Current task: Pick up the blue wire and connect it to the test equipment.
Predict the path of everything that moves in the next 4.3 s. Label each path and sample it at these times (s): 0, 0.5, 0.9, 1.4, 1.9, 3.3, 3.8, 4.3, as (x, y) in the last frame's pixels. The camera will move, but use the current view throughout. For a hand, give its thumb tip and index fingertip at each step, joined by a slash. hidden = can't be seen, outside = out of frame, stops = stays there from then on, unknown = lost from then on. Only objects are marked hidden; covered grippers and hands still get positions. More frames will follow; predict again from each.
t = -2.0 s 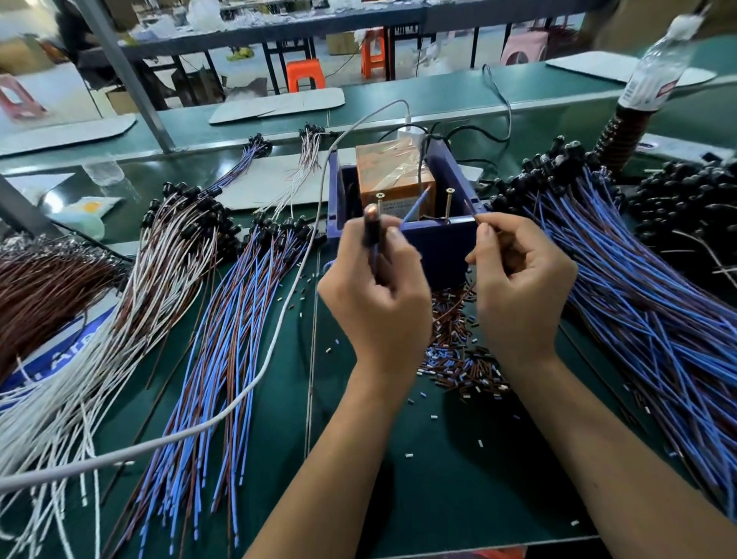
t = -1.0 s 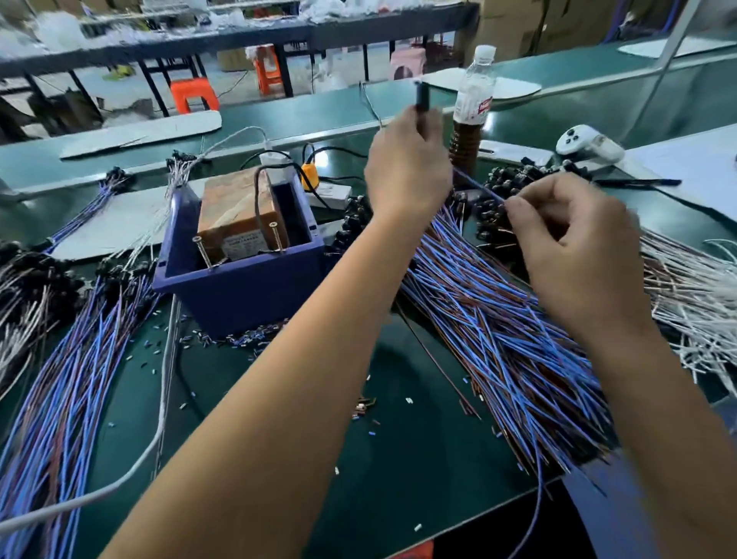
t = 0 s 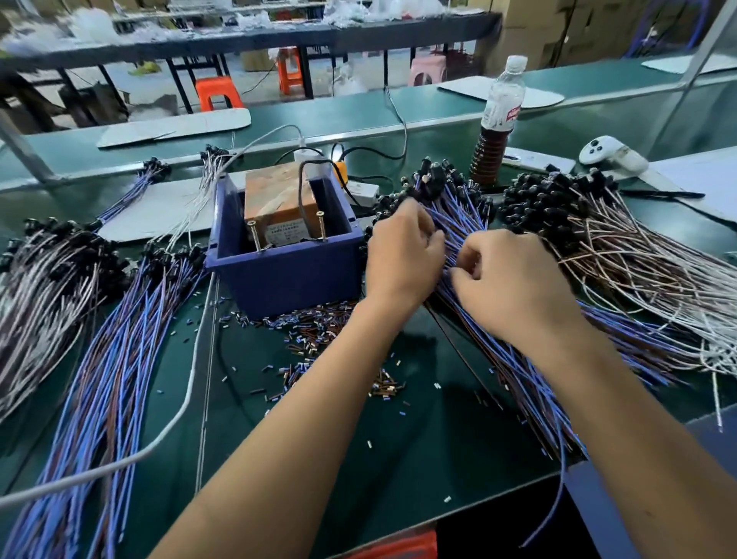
blue and brown wire with black lamp: hidden hidden hidden (153, 328) (167, 355) (305, 285) (295, 283) (281, 281)
left hand: (435, 231)/(426, 230) (204, 349)/(198, 352) (120, 313)/(119, 305) (158, 288)/(145, 285) (173, 250)/(161, 254) (279, 273)/(274, 304) (302, 282)/(300, 306) (285, 278)/(291, 306)
right hand: (452, 266)/(461, 271) (237, 349)/(237, 345) (153, 338)/(152, 350) (158, 337)/(172, 352) (130, 292)/(149, 325) (330, 272)/(330, 279) (330, 271)/(328, 290) (313, 276)/(307, 278)

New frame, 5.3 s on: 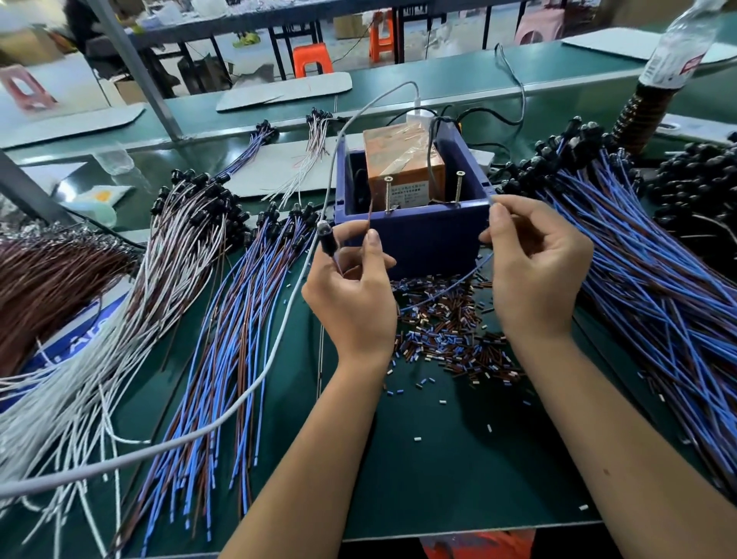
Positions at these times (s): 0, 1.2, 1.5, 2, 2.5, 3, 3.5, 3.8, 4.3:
blue and brown wire with black lamp: (420, 303) (433, 306) (549, 296) (697, 185) (648, 213) hidden hidden hidden hidden
left hand: (365, 234)/(366, 232) (371, 237)/(378, 237) (537, 182)/(552, 198) (663, 107)/(719, 96) (630, 139)/(603, 163) (523, 268)/(519, 296) (255, 280)/(256, 281) (257, 270)/(262, 271) (314, 231)/(293, 250)
right hand: (506, 207)/(491, 202) (500, 208)/(492, 192) (609, 190)/(594, 175) outside/(728, 139) (685, 245)/(696, 252) (536, 277)/(536, 273) (274, 294)/(274, 266) (276, 281)/(276, 278) (289, 279)/(287, 260)

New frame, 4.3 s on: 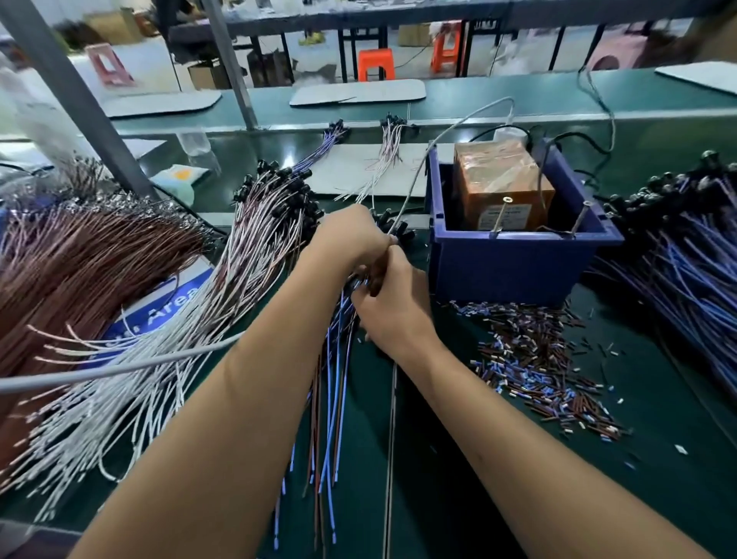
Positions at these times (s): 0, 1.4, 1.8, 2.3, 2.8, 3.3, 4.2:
blue and brown wire with black lamp: (359, 282) (482, 270) (554, 280) (515, 301) (511, 295) (484, 275) (525, 345)
left hand: (393, 238)/(371, 254) (483, 116)/(488, 142) (549, 281)/(560, 258) (524, 286)/(526, 279) (510, 297)/(519, 296) (494, 269)/(500, 280) (455, 246)/(463, 232)
right hand: (366, 284)/(367, 265) (519, 275)/(517, 290) (550, 278)/(547, 285) (543, 293)/(546, 296) (576, 267)/(575, 291) (590, 260)/(587, 274) (620, 255)/(601, 258)

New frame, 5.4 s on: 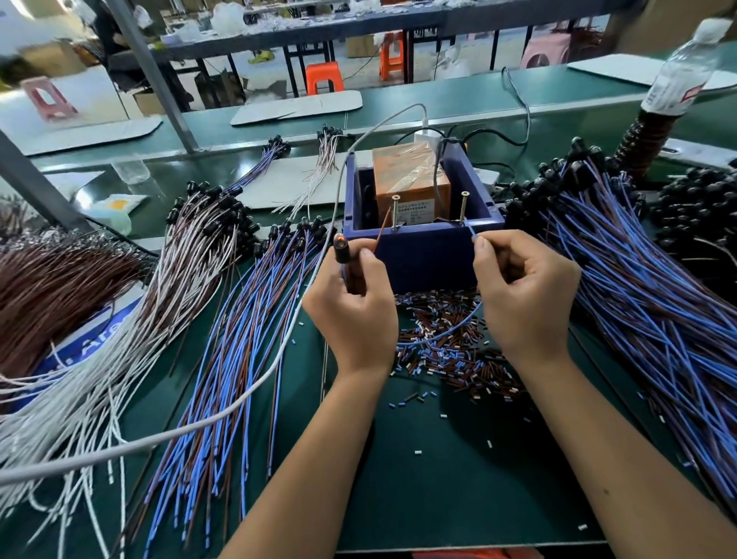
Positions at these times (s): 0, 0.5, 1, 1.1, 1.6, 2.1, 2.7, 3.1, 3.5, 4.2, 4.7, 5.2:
blue and brown wire with black lamp: (426, 340) (529, 326) (682, 225) (677, 207) (653, 253) hidden hidden hidden hidden hidden hidden hidden
blue and brown wire with black lamp: hidden hidden hidden hidden hidden hidden hidden (303, 305) (309, 301) (348, 252) (469, 289) (449, 292)
left hand: (359, 254)/(374, 248) (492, 211)/(507, 211) (661, 120)/(686, 156) (639, 111)/(682, 127) (623, 172)/(587, 202) (547, 242)/(521, 290) (302, 265)/(290, 273) (299, 256)/(297, 257) (308, 243)/(305, 246) (243, 119)/(284, 148) (459, 262)/(457, 259) (436, 282)/(441, 281)
right hand: (486, 237)/(473, 247) (593, 218)/(572, 227) (708, 204)/(670, 193) (720, 211)/(689, 225) (691, 279)/(692, 290) (561, 276)/(566, 289) (312, 321)/(304, 318) (307, 306)/(315, 312) (279, 286)/(300, 320) (433, 286)/(434, 304) (460, 277)/(458, 284) (462, 268)/(460, 282)

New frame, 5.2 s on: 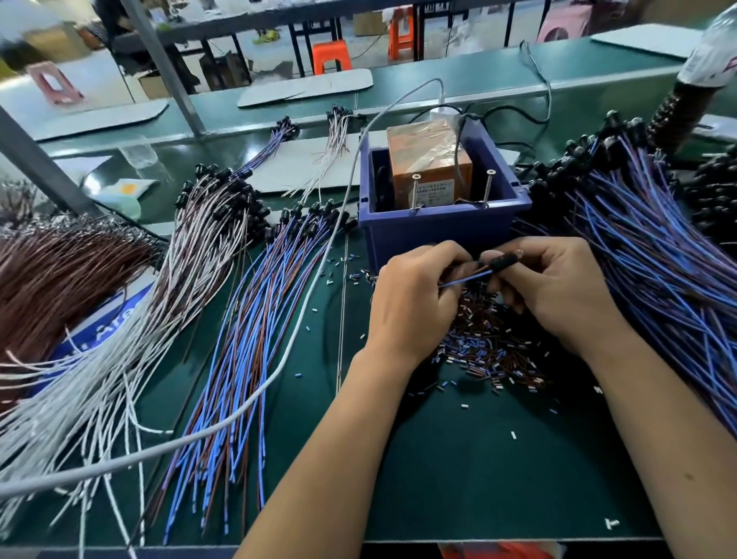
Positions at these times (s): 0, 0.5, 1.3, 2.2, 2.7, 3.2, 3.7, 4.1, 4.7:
blue and brown wire with black lamp: (470, 278) (451, 272) (411, 258) (388, 243) (388, 249) (731, 154) outside (685, 231) hidden
left hand: (456, 268)/(462, 267) (452, 259)/(453, 276) (403, 220)/(407, 227) (401, 231)/(408, 229) (407, 218)/(415, 205) (720, 144)/outside (681, 68)/(726, 49) (656, 150)/(617, 178) (573, 242)/(554, 284)
right hand: (484, 252)/(482, 268) (537, 217)/(528, 240) (509, 219)/(492, 227) (506, 201)/(494, 200) (558, 202)/(542, 207) outside outside (730, 268)/outside (596, 220)/(605, 236)

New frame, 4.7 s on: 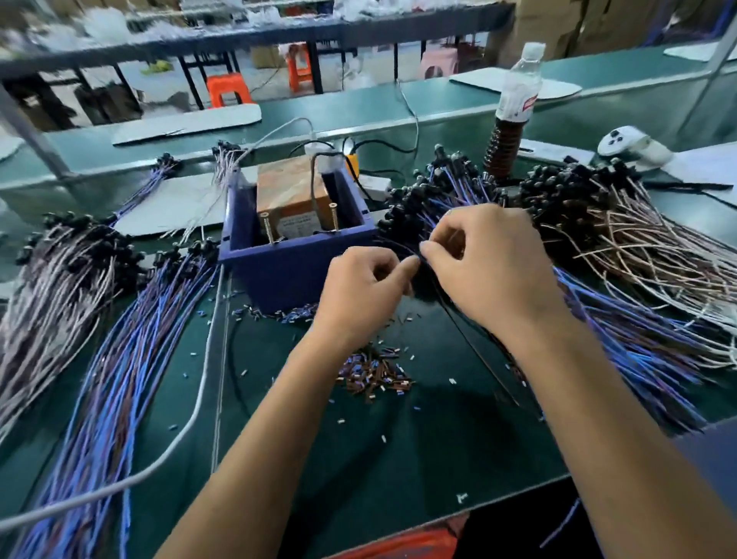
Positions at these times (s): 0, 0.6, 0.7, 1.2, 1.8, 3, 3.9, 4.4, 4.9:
blue and brown wire with black lamp: hidden hidden hidden hidden (159, 241) (280, 275) (304, 297) (320, 302) (311, 305)
left hand: (414, 258)/(404, 296) (160, 343)/(171, 345) (155, 322)/(162, 318) (188, 289)/(192, 284) (144, 266)/(154, 254) (199, 212)/(222, 224) (297, 279)/(303, 286) (314, 291)/(316, 294) (306, 292)/(312, 293)
right hand: (423, 239)/(433, 251) (181, 333)/(190, 343) (182, 340)/(184, 341) (154, 370)/(189, 358) (159, 358)/(197, 358) (331, 261)/(329, 269) (337, 263)/(339, 270) (348, 257)/(352, 266) (336, 258)/(338, 267)

